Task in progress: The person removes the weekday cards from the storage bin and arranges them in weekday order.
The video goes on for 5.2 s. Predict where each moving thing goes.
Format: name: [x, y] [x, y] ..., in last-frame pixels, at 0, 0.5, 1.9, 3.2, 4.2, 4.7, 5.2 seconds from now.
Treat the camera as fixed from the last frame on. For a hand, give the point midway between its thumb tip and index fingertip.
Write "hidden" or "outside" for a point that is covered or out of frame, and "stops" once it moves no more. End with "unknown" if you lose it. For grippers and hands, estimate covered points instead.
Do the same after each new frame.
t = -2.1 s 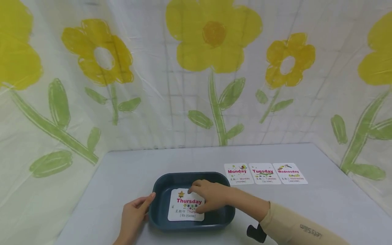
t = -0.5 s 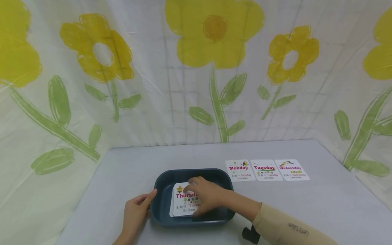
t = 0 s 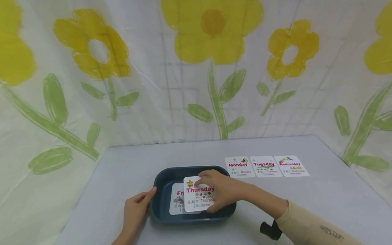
Thursday card: [200, 193] [228, 192] [248, 192] stops
right hand: [198, 200] [226, 200] [245, 199] [248, 202] [242, 198] [212, 198] [193, 193]

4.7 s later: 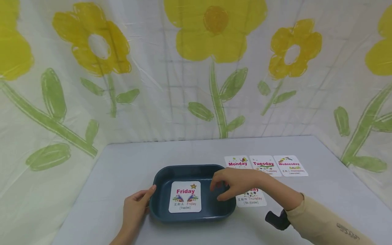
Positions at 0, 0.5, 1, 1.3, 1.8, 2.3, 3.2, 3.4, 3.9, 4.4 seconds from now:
Friday card: [185, 197] [185, 197] [185, 197] [185, 197] [186, 196] [186, 195] [196, 186] [209, 183] [244, 182] [269, 186]
right hand: [212, 197] [193, 192] [182, 200] [182, 201] [182, 201] [182, 200] [196, 191] [208, 188] [243, 187] [267, 192]

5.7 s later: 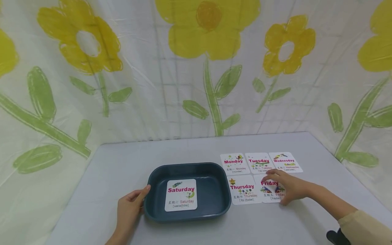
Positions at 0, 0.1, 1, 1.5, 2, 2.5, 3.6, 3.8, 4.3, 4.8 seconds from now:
right hand: [268, 193] [268, 193] [283, 207] [281, 210] [258, 209] [227, 210] [182, 202] [179, 203] stops

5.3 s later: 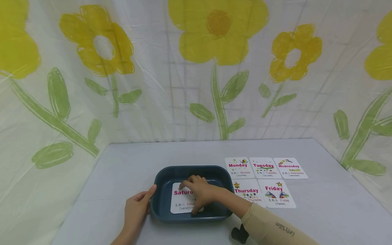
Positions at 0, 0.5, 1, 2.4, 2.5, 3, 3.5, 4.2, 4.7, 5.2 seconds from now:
Saturday card: [187, 197] [188, 199] [188, 198] [190, 199] [191, 198] [192, 194] [203, 192] [242, 189] [273, 191] [289, 193]
right hand: [183, 201] [183, 203] [185, 203] [185, 200] [186, 200] [186, 194] [197, 194] [238, 192] [268, 194] [285, 198]

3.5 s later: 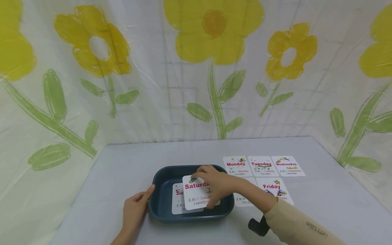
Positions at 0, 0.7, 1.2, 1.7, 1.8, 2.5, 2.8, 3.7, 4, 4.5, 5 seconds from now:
Saturday card: [201, 191] [240, 187] [271, 189] [287, 190] [293, 190] [302, 190] stops
right hand: [196, 193] [236, 191] [265, 193] [283, 196] [289, 196] [300, 195] [297, 194] [307, 209] [299, 210] [271, 205] [239, 196]

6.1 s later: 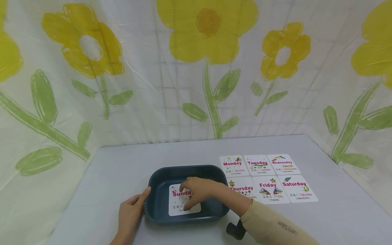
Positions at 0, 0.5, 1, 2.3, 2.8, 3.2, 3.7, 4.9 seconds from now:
Sunday card: [184, 199] [185, 199] [185, 201] [182, 200] [185, 190] [202, 189] [244, 201] [255, 224]
right hand: [179, 201] [177, 200] [177, 204] [177, 206] [180, 196] [198, 196] [241, 208] [250, 231]

